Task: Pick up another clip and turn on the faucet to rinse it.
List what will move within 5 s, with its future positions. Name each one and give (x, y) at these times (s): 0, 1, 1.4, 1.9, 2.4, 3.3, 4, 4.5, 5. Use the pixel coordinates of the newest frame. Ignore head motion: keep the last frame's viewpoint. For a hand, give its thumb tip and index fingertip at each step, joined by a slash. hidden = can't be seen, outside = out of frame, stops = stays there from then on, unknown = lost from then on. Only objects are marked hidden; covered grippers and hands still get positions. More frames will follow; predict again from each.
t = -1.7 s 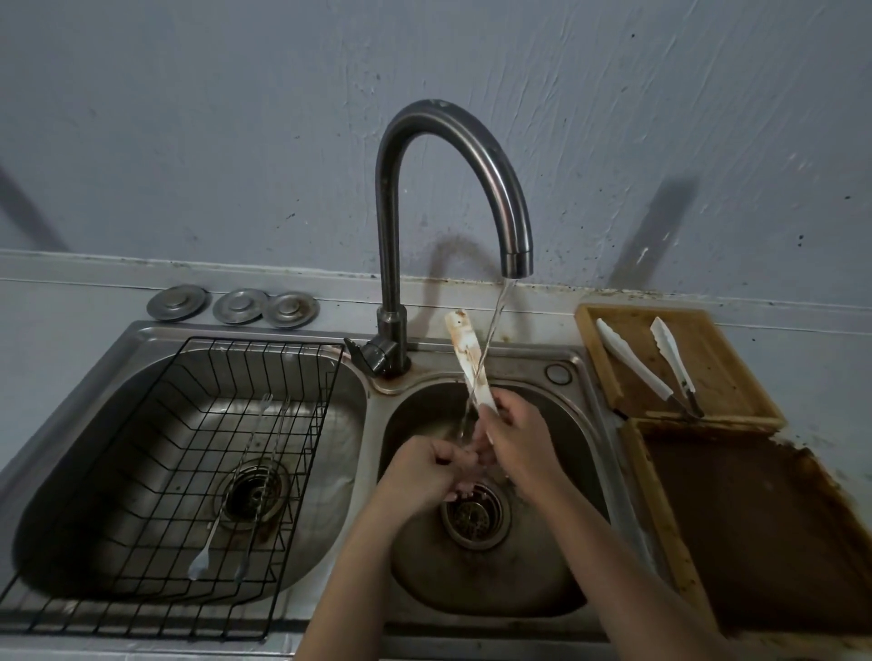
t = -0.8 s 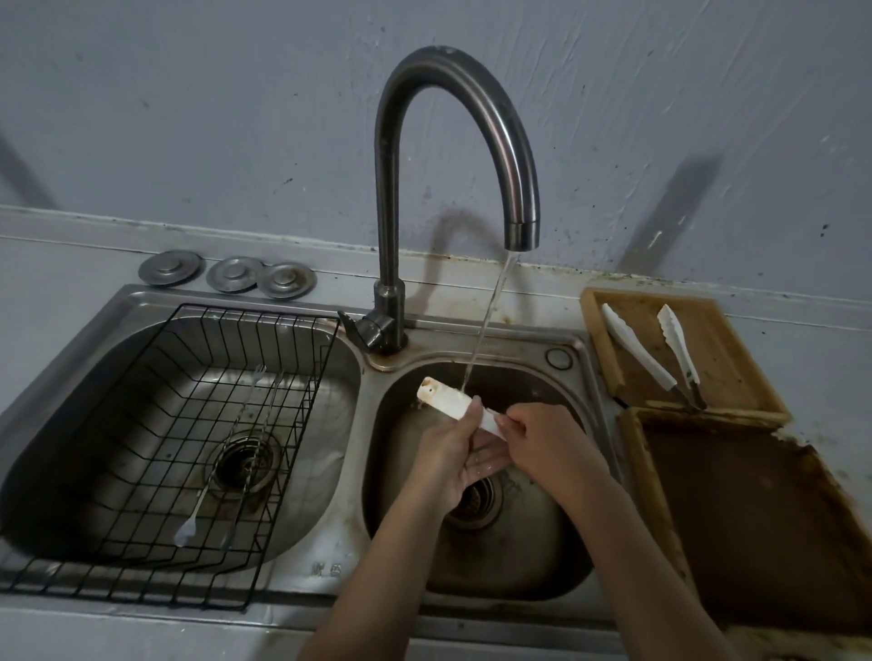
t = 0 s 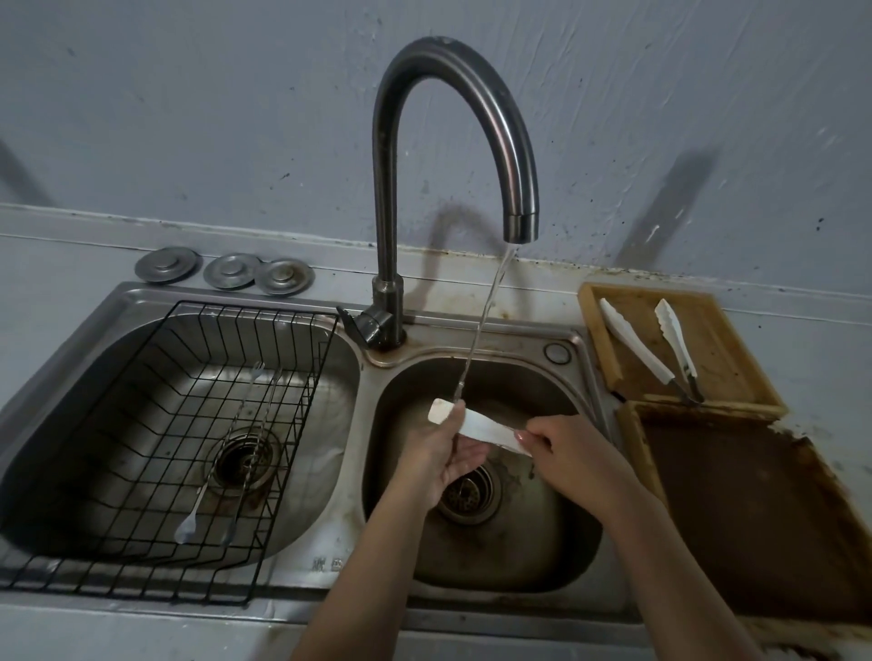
white plastic tongs: (501, 436) (509, 426) (523, 401) (548, 410) (538, 402) (513, 394) (532, 412) (513, 428) (522, 438)
left hand: (466, 405)/(477, 425) (469, 392)/(453, 384) (449, 366)/(442, 352) (463, 380)/(478, 394) (440, 357)/(449, 346) (501, 400)/(475, 382) (461, 405)/(465, 383) (441, 376)/(444, 349) (449, 379)/(463, 367)
right hand: (515, 430)/(522, 459) (512, 430)/(513, 442) (553, 393)/(563, 367) (584, 404)/(588, 426) (560, 397)/(551, 407) (532, 415)/(525, 416) (566, 427)/(562, 422) (521, 446)/(534, 466) (534, 446)/(541, 456)

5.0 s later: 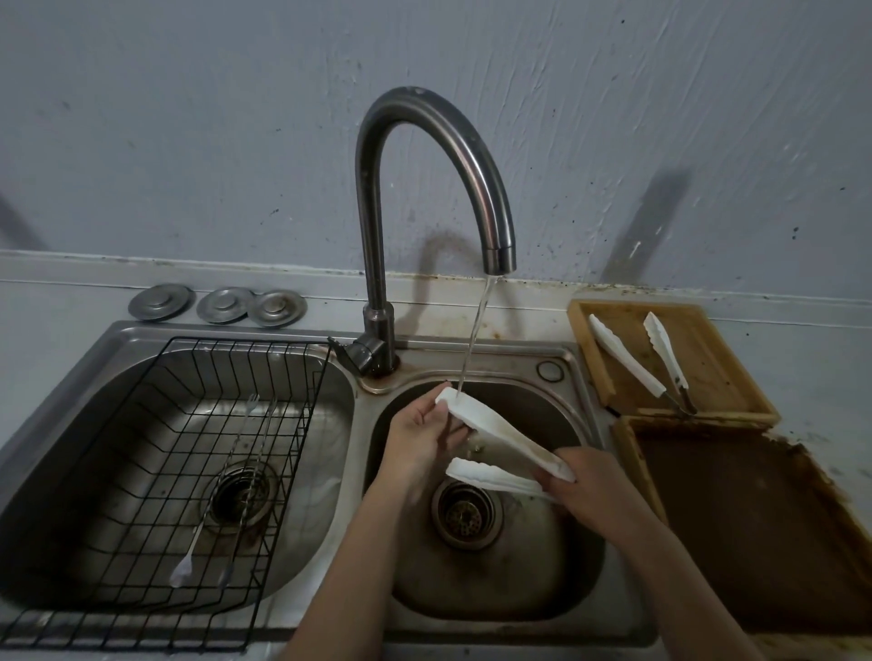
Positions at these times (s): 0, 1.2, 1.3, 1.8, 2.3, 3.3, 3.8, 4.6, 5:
white plastic tongs: (518, 461) (449, 397) (449, 391) (478, 412) (494, 414) (531, 417) (513, 429) (495, 426) (485, 437)
left hand: (442, 404)/(456, 392) (437, 371)/(437, 364) (437, 366)/(440, 357) (432, 391)/(452, 385) (462, 394)/(458, 382) (455, 424)/(463, 392) (463, 389)/(474, 378) (468, 367)/(484, 363) (445, 340)/(456, 343)
right hand: (531, 468)/(538, 477) (448, 445)/(435, 431) (440, 421)/(436, 425) (464, 452)/(496, 409) (488, 447)/(504, 395) (559, 444)/(557, 408) (524, 455)/(516, 422) (499, 395)/(504, 459) (488, 409)/(487, 467)

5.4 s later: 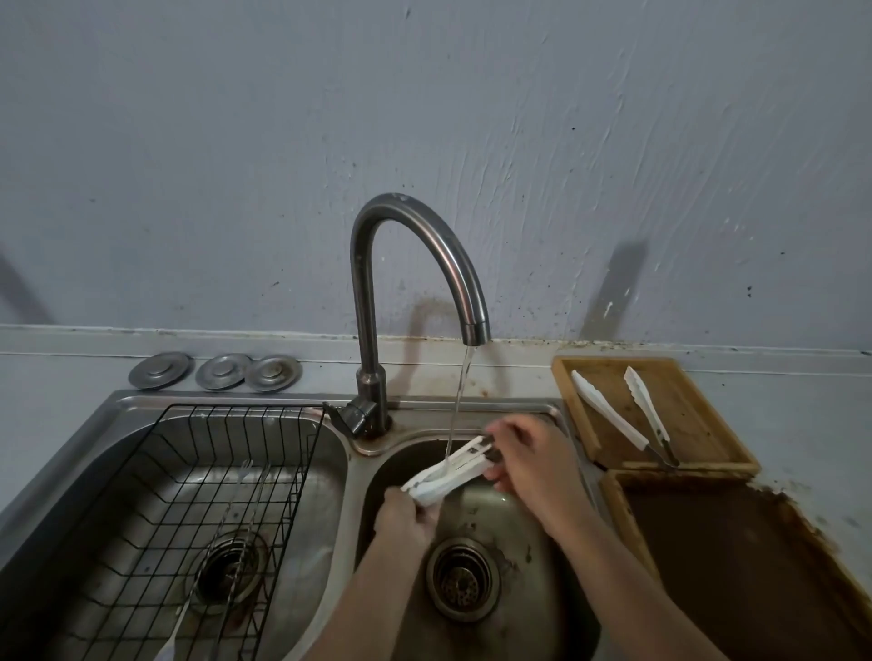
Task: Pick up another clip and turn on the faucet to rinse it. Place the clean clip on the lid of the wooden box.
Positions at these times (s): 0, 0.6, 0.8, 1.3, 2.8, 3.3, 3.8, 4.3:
white plastic tongs: (447, 474) (438, 461) (426, 494) (442, 470) (471, 528) (479, 558) (592, 437) (651, 421)
metal faucet lever handle: (342, 418) (342, 418) (342, 418) (342, 418) (347, 402) (347, 401) (343, 411) (343, 411)
left hand: (404, 479)/(421, 481) (423, 488)/(430, 480) (392, 505)/(397, 494) (371, 424)/(371, 445) (355, 416)/(338, 400) (358, 419)/(338, 399) (517, 451)/(522, 444) (603, 453)/(609, 413)
right hand: (493, 426)/(485, 440) (444, 396)/(440, 396) (431, 484)/(457, 480) (446, 441)/(440, 493) (458, 533)/(488, 531) (480, 562)/(491, 552) (578, 446)/(592, 440) (655, 430)/(681, 414)

